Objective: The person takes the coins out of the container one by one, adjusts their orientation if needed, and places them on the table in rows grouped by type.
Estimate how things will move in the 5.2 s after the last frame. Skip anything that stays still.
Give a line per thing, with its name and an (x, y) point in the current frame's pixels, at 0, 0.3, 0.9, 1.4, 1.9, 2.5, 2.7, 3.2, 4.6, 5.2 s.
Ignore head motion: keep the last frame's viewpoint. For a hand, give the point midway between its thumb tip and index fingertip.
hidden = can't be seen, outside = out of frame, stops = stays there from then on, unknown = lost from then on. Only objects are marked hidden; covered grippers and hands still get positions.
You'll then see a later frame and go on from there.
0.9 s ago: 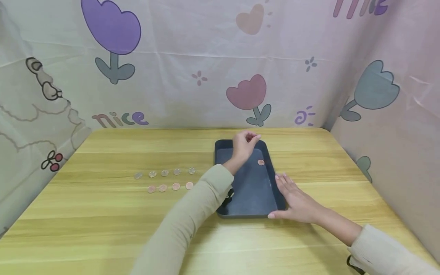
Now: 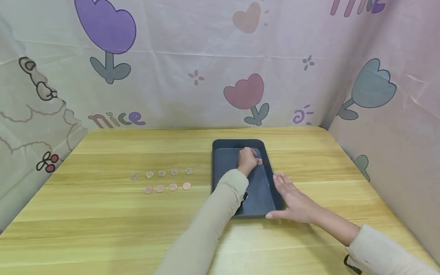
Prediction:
copper coin: (259, 161) (260, 163) (260, 165) (262, 159) (256, 158) (235, 160) (225, 161) (204, 165) (135, 188) hidden
left hand: (255, 158) (255, 163) (253, 161) (255, 157) (250, 159) (228, 161) (216, 163) (196, 167) (123, 192) unknown

